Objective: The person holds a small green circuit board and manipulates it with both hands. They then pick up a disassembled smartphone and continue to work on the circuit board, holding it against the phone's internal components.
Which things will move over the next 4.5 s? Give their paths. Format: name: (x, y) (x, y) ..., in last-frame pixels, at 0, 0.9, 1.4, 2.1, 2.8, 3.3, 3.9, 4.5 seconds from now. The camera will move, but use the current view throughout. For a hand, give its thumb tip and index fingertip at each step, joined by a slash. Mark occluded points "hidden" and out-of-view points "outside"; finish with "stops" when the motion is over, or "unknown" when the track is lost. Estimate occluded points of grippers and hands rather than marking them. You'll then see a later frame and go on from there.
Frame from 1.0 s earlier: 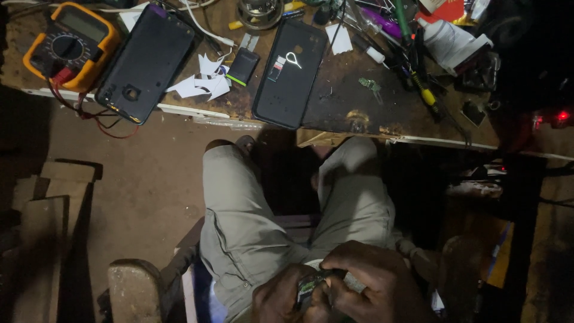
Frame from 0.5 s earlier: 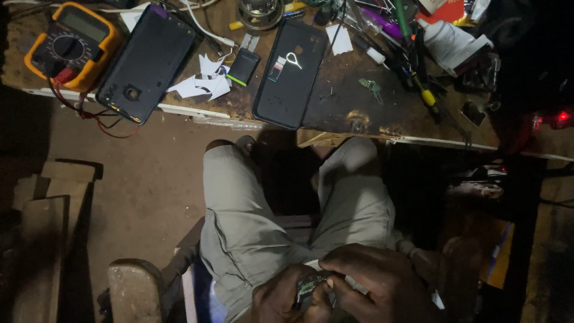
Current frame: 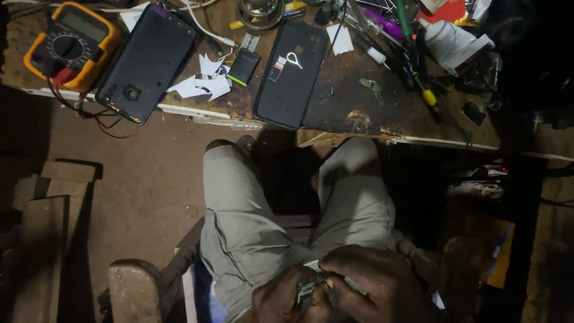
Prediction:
small green circuit board: (310, 283) (309, 285) (310, 284) (309, 284) (310, 280) (308, 272) stops
left hand: (322, 281)/(317, 288) (321, 285)/(318, 284) (320, 288)/(317, 286) (317, 284)/(317, 289) (320, 281)/(316, 280) (322, 275)/(325, 276) (311, 266)/(319, 269) (308, 271)/(319, 275)
right hand: (331, 279)/(322, 262) (332, 277)/(322, 262) (331, 274)/(322, 260) (333, 277)/(322, 261) (330, 273)/(320, 259) (334, 268)/(321, 255) (321, 260)/(319, 261) (322, 265)/(320, 262)

